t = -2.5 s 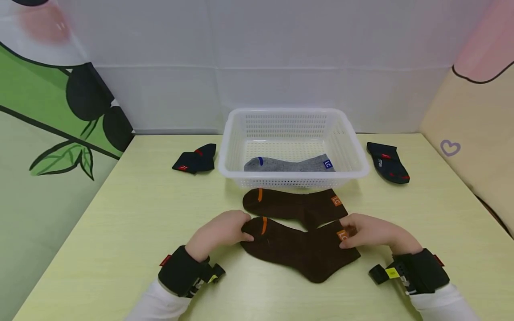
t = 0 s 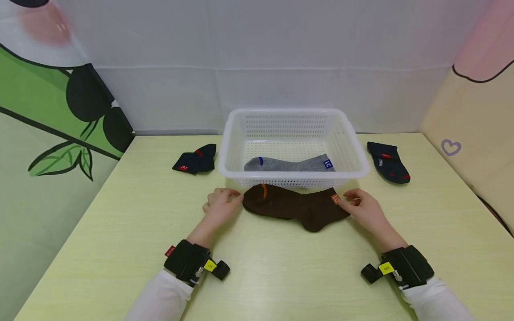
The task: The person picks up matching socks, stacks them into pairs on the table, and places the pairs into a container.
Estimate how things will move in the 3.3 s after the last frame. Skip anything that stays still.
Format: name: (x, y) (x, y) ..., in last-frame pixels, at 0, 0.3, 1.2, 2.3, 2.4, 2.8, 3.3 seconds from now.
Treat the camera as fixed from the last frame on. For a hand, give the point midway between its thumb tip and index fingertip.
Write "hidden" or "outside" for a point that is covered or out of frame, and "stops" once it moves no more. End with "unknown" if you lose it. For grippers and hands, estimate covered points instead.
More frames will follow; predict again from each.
left hand: (234, 195) (239, 196) (245, 194) (241, 185) (240, 184) (234, 178) unknown
right hand: (333, 199) (327, 200) (322, 199) (327, 188) stops

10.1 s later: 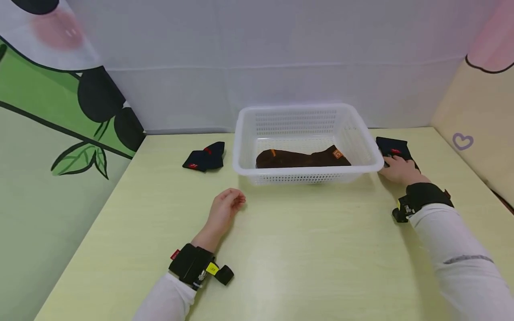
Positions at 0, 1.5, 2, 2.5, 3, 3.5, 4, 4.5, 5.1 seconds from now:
navy sock with red marks: hidden (391, 193) (387, 192) (381, 205) (352, 214) (324, 211) (306, 216) (298, 217) (298, 217)
left hand: (235, 192) (235, 193) (235, 193) (235, 193) (235, 193) (236, 193) (250, 200) (268, 210) (268, 213)

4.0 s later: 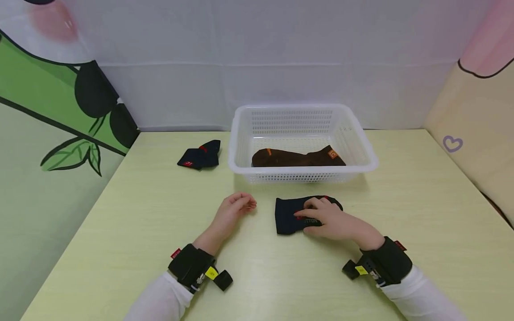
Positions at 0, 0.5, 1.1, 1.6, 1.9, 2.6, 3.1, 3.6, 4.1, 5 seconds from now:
navy sock with red marks: (302, 215) (294, 216) (295, 216) (295, 213) (295, 213) (287, 215) (285, 214) (287, 214) (288, 214) (276, 223)
left hand: (246, 199) (264, 209) (264, 212) (265, 210) (262, 209) (252, 202) (241, 197) (238, 191) (261, 199) (276, 214)
right hand: (293, 223) (284, 214) (279, 216) (273, 216) (267, 228) (305, 206) (315, 209) (319, 201) (311, 210) (275, 221)

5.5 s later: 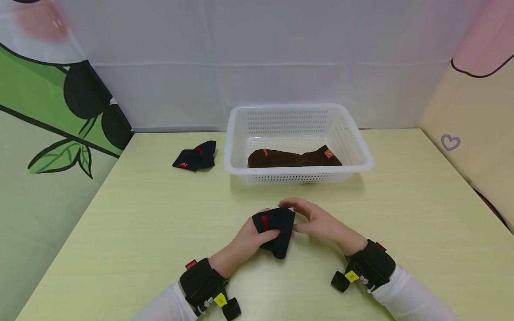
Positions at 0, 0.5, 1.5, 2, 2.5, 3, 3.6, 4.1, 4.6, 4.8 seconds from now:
navy sock with red marks: (276, 228) (285, 220) (293, 215) (296, 213) (298, 211) (295, 204) stops
left hand: (273, 220) (252, 206) (243, 202) (241, 204) (252, 203) (260, 215) (255, 215) (254, 212) (240, 195) (232, 191)
right hand: (279, 214) (290, 207) (313, 201) (318, 195) (316, 201) (312, 212) (309, 206) (313, 197) (332, 181) (332, 181)

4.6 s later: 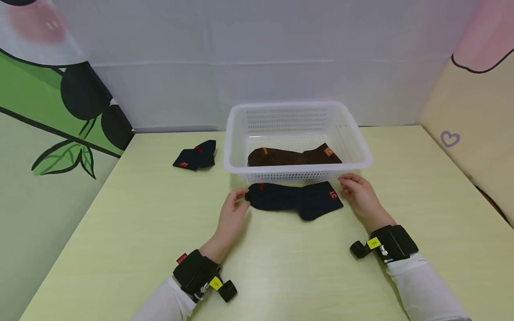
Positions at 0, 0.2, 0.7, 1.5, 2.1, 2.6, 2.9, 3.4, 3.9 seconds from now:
navy sock with red marks: (197, 156) (197, 156) (197, 154) (198, 160) (206, 178) (211, 192) (215, 195) (221, 227) (241, 244)
left hand: (241, 194) (233, 189) (199, 156) (204, 167) (214, 185) (216, 200) (218, 204) (226, 234) (246, 256)

